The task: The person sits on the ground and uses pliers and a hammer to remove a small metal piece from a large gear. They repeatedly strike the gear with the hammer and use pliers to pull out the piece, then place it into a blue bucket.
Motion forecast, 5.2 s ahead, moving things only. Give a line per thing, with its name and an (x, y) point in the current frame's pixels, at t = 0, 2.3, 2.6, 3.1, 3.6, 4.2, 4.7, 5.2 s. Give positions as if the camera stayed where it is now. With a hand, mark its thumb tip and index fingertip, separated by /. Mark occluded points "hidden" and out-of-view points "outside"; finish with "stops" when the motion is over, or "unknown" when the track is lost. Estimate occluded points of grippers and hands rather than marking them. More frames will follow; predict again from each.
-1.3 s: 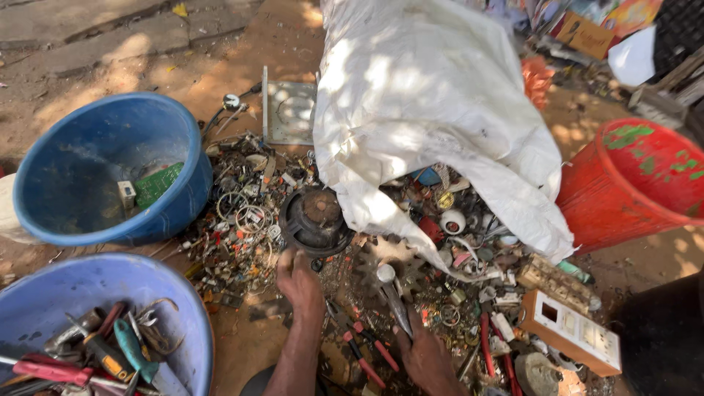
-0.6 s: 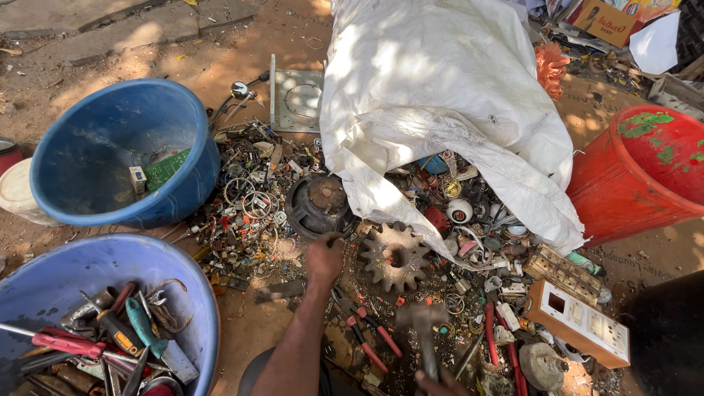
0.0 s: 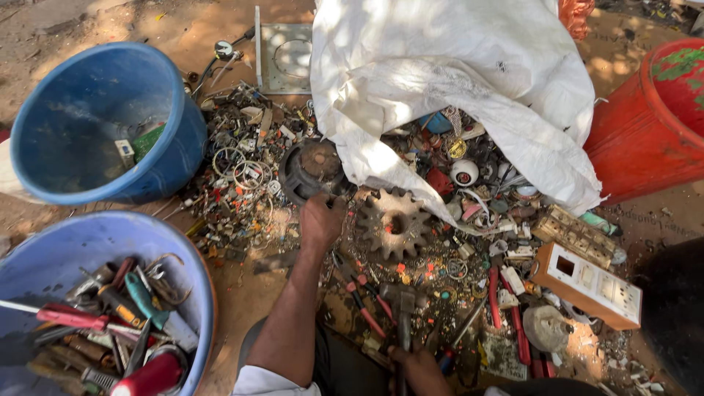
steel hammer: (404, 324) (426, 362) stops
small brass and black metal piece: hidden hidden (454, 252) (436, 289) (408, 307) (397, 291) (386, 288) (367, 279)
left hand: (341, 201)/(336, 204) (365, 275)/(359, 261) (364, 271)/(360, 263) (382, 284)/(384, 274) (398, 306)/(403, 309) (392, 307)/(399, 287) (386, 302)/(384, 280) (367, 280)/(372, 267)
right hand: (392, 350)/(395, 349) (477, 293)/(473, 285) (445, 260)/(448, 253) (439, 290)/(437, 281) (418, 303)/(407, 296) (398, 301)/(405, 278) (395, 301)/(390, 289) (365, 319)/(372, 312)

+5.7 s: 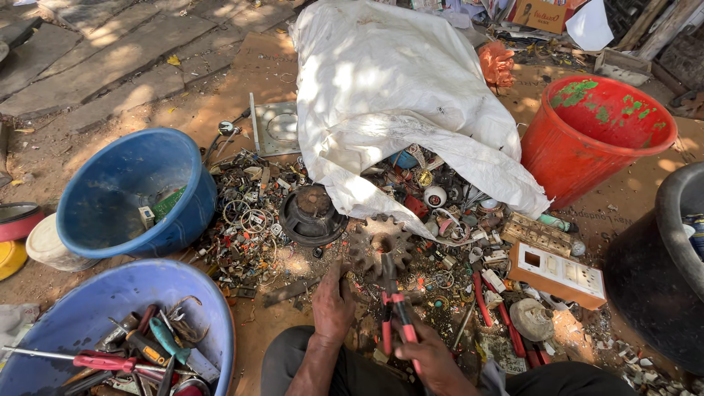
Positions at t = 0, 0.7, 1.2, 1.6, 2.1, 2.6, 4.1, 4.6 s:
red and black handled pliers: (394, 301) (372, 326) (372, 324) (376, 320) (384, 312) (379, 318) (371, 321) (373, 318)
left hand: (343, 280)/(339, 258) (343, 279)/(346, 271) (346, 280)/(349, 272) (351, 280)/(350, 270) (348, 284)/(350, 270) (346, 277)/(346, 266) (351, 282)/(352, 269) (352, 283)/(354, 270)
right hand: (400, 353)/(391, 307) (397, 379)/(376, 354) (395, 373)/(380, 356) (390, 374)/(377, 335) (402, 357)/(400, 333) (395, 370)/(386, 342) (392, 360)/(382, 353) (393, 364)/(372, 347)

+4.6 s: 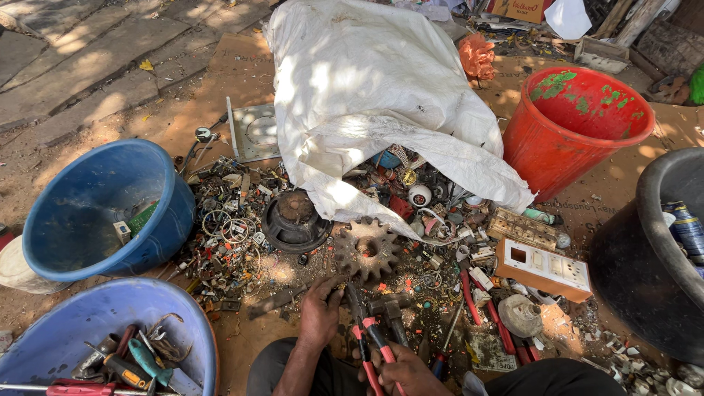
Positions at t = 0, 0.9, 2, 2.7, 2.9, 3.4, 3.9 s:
steel hammer: (396, 323) (396, 323) (396, 324) (374, 267) (381, 251) (381, 245) (388, 282)
red and black handled pliers: (363, 326) (419, 304) (370, 354) stops
small brass and black metal piece: (341, 285) (341, 292) (342, 267) (346, 267) (346, 266) (342, 267) (340, 270)
left hand: (341, 291)/(342, 277) (342, 293)/(345, 288) (349, 263)/(349, 264) (353, 267)/(352, 269) (352, 268)/(353, 271) (351, 265)/(350, 268) (348, 262)/(349, 265)
right hand: (384, 373)/(364, 355) (422, 333)/(415, 317) (394, 338)/(394, 351) (383, 294)/(392, 271) (388, 287)/(402, 259) (396, 287)/(411, 260) (395, 308)/(403, 296)

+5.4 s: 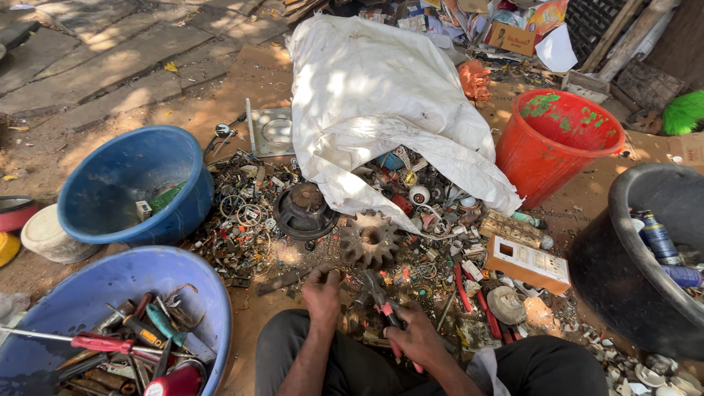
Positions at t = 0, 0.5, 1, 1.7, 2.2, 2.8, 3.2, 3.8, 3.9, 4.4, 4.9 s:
red and black handled pliers: (387, 311) (368, 310) (367, 308) (370, 304) (366, 314) (377, 327) stops
small brass and black metal piece: (327, 275) (336, 274) (344, 277) (334, 270) hidden hidden hidden hidden hidden hidden hidden
small brass metal piece: hidden hidden hidden hidden hidden hidden hidden (441, 266) (436, 266) (395, 285) (385, 277)
left hand: (335, 272)/(336, 264) (338, 272)/(336, 268) (340, 269)/(338, 270) (331, 263)/(339, 264) (325, 270)/(328, 263) (350, 263)/(352, 267) (366, 268)/(365, 268) (368, 266)/(369, 268) (378, 272)/(379, 270) (390, 280)/(394, 280) (384, 274)/(385, 271)
right hand: (384, 331)/(384, 323) (367, 339)/(365, 316) (369, 331)/(370, 314) (374, 333)/(369, 315) (379, 342)/(380, 330) (471, 269)/(461, 269) (462, 256)/(461, 252) (438, 265)/(438, 263) (437, 264)/(435, 263) (400, 289)/(396, 286) (392, 297)/(394, 283)

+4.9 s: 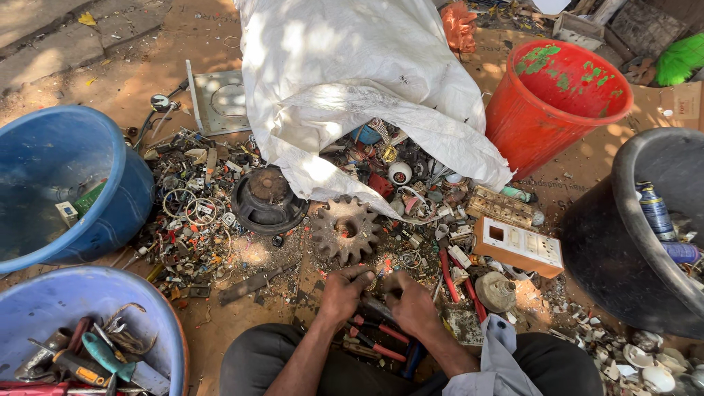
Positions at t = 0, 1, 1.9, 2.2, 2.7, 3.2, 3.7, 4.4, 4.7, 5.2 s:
red and black handled pliers: (366, 332) (361, 322) (351, 306) stops
small brass metal piece: (373, 278) (334, 264) (324, 260) (325, 258) (330, 257) stops
left hand: (372, 276)/(373, 271) (336, 262)/(338, 253) (324, 259)/(322, 252) (324, 258)/(320, 253) (327, 258)/(327, 255) (326, 257)/(326, 253) (327, 258)/(328, 254) stops
right hand: (382, 300)/(384, 283) (362, 334)/(364, 332) (354, 329)/(350, 324) (349, 328)/(351, 325) (353, 326)/(348, 314) (354, 328)/(347, 315) (348, 321)/(344, 312) (350, 319)/(341, 310) (350, 317)/(342, 313) (353, 313)/(342, 313)

